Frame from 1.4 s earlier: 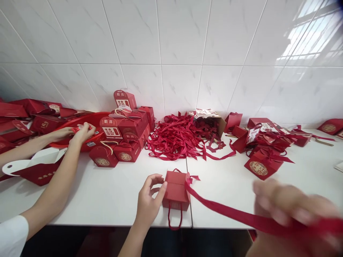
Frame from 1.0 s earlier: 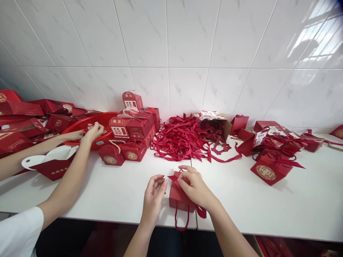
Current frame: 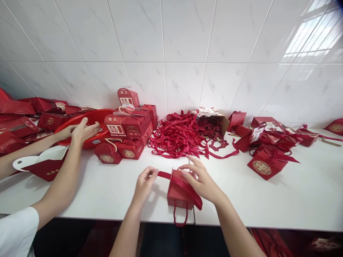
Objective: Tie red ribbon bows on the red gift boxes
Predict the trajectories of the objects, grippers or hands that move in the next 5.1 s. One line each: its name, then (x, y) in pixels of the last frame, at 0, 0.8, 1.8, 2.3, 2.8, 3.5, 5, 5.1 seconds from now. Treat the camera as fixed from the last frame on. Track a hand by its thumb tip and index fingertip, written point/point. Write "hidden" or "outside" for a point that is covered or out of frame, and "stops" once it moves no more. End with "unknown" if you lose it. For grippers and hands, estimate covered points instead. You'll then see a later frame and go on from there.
red satin ribbon: (183, 185) (185, 180) (185, 185) (184, 183) (185, 182) (184, 178) stops
left hand: (157, 171)/(155, 178) (172, 179)/(169, 189) (168, 182)/(161, 192) (164, 180)/(163, 178) (163, 198)/(163, 183) (149, 175)/(149, 170) (178, 147)/(178, 159) (184, 151)/(183, 160)
right hand: (184, 173)/(180, 172) (201, 181)/(207, 184) (197, 183)/(201, 191) (202, 180)/(202, 187) (205, 185)/(205, 202) (221, 176)/(221, 178) (194, 148)/(190, 144) (191, 154)/(185, 148)

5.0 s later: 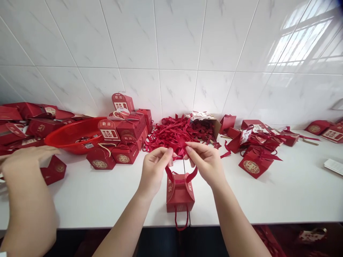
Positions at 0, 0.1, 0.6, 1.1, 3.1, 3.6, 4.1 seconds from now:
red gift box with cord handles: (180, 193) (180, 193) (180, 193) (180, 193) (182, 202) (184, 206) (183, 205)
red satin ribbon: (180, 178) (180, 177) (176, 166) (179, 158) (180, 195) (183, 195) (183, 194)
left hand: (172, 149)/(172, 160) (177, 153)/(177, 162) (171, 158)/(172, 165) (175, 167)/(178, 166) (151, 180)/(155, 185) (174, 197)/(187, 194) (176, 198)/(188, 194)
right hand: (187, 149)/(183, 146) (184, 155)/(179, 150) (189, 162)/(178, 166) (196, 162)/(186, 158) (196, 185)/(193, 192) (180, 197)/(178, 199) (187, 200)/(185, 201)

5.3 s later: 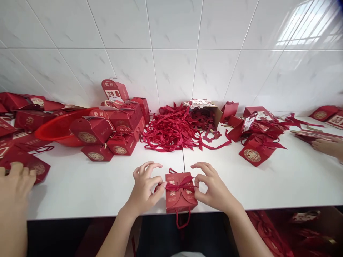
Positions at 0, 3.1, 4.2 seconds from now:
red gift box with cord handles: (180, 192) (241, 153) (241, 153)
red satin ribbon: (180, 186) (243, 146) (243, 146)
bunch of red ribbons: (170, 128) (187, 122) (205, 123)
left hand: (163, 183)/(159, 192) (190, 108)/(189, 107) (199, 106)/(198, 104)
right hand: (199, 189)/(199, 191) (184, 194)/(180, 183) (198, 179)/(193, 176)

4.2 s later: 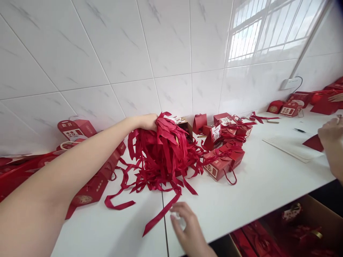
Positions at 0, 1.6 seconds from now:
bunch of red ribbons: (163, 152) (159, 183)
left hand: (161, 132)/(161, 129) (149, 194)/(149, 194)
right hand: (173, 216)/(169, 212) (198, 143)/(200, 134)

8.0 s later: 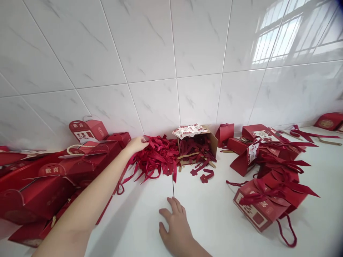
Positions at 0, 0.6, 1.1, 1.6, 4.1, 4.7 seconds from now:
red satin ribbon: hidden hidden (155, 212) outside hidden outside
left hand: (152, 146)/(150, 146) (149, 179)/(150, 173) (153, 237)/(149, 224) outside outside outside
right hand: (162, 224)/(159, 215) (164, 224)/(159, 215) (167, 240)/(164, 241) (176, 242)/(182, 237) outside outside

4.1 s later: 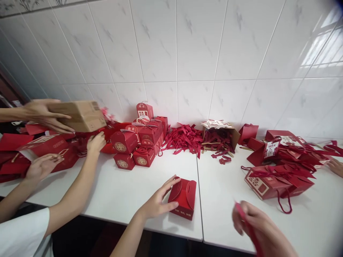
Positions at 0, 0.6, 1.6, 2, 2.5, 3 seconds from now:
red satin ribbon: (249, 230) (216, 224) (202, 214) (210, 197) (196, 213) (195, 208)
left hand: (177, 203)/(180, 180) (183, 188)/(188, 184) (182, 182)/(186, 180) (173, 188)/(173, 188) (171, 187)/(169, 184) (173, 190)/(171, 186)
right hand: (236, 209)/(238, 223) (199, 187)/(203, 198) (194, 180)/(191, 184) (242, 193)/(239, 204) (182, 186)/(180, 192) (182, 185)/(179, 190)

